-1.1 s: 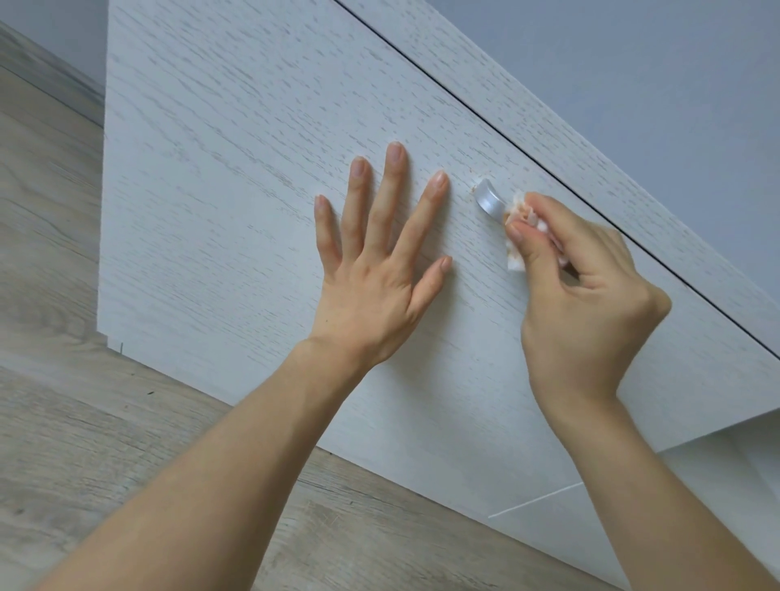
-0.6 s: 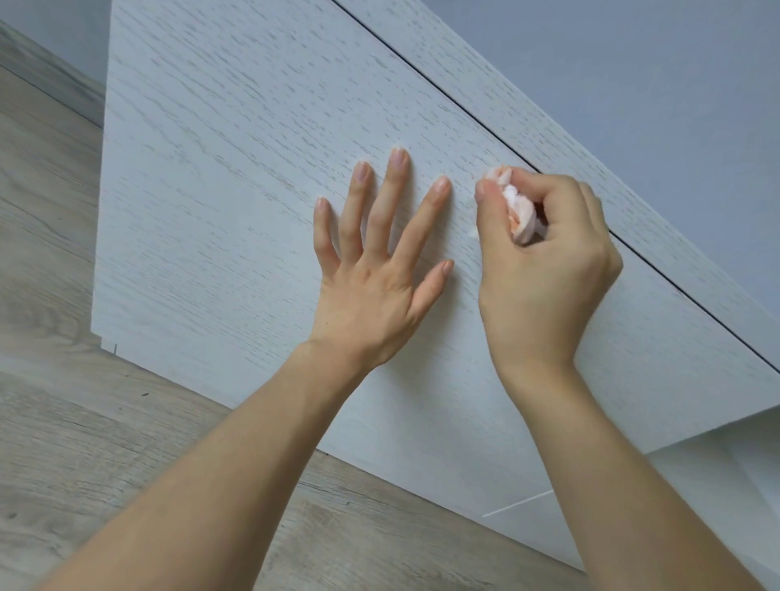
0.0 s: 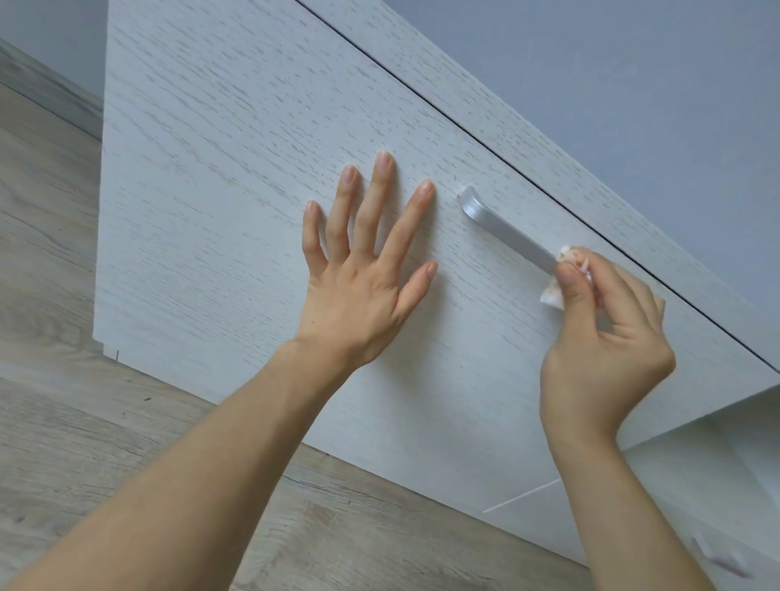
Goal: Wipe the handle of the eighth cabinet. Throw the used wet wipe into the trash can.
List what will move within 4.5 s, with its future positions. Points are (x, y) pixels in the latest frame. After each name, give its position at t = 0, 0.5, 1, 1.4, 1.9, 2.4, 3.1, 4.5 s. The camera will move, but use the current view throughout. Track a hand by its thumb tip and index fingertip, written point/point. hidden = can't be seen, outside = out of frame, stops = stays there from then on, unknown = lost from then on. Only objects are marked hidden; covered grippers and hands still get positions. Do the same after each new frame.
crumpled white and orange wet wipe: (564, 274) (559, 283) (444, 198) (457, 205) (596, 297) (573, 276) (670, 159) hidden
left hand: (428, 254)/(410, 178) (439, 252)/(412, 174) (433, 259)/(414, 179) (427, 257)/(410, 180) (427, 256)/(410, 180) (430, 259)/(412, 180) (397, 186)/(377, 107) outside
right hand: (574, 265)/(583, 248) (570, 275)/(560, 270) (433, 183)/(430, 173) (461, 193)/(460, 178) (594, 289)/(611, 273) (582, 269)/(584, 257) (653, 150)/(662, 130) unknown

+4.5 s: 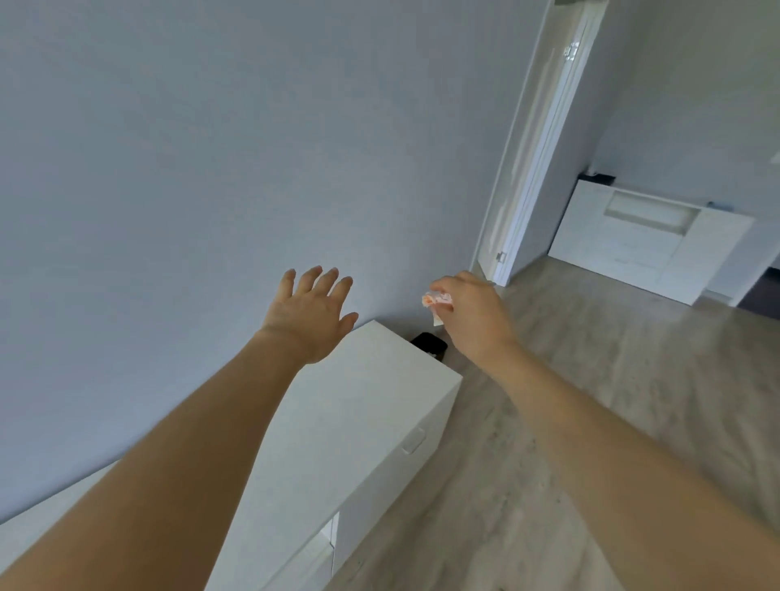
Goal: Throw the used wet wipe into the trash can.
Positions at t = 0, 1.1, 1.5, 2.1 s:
crumpled white and orange wet wipe: (435, 302) (511, 235) (466, 266) (432, 331)
left hand: (355, 308)/(348, 269) (485, 248)/(475, 236) (445, 278)/(436, 273) (429, 341)/(419, 340)
right hand: (439, 299)/(432, 283) (510, 231)/(505, 229) (465, 263)/(460, 263) (432, 330)/(428, 331)

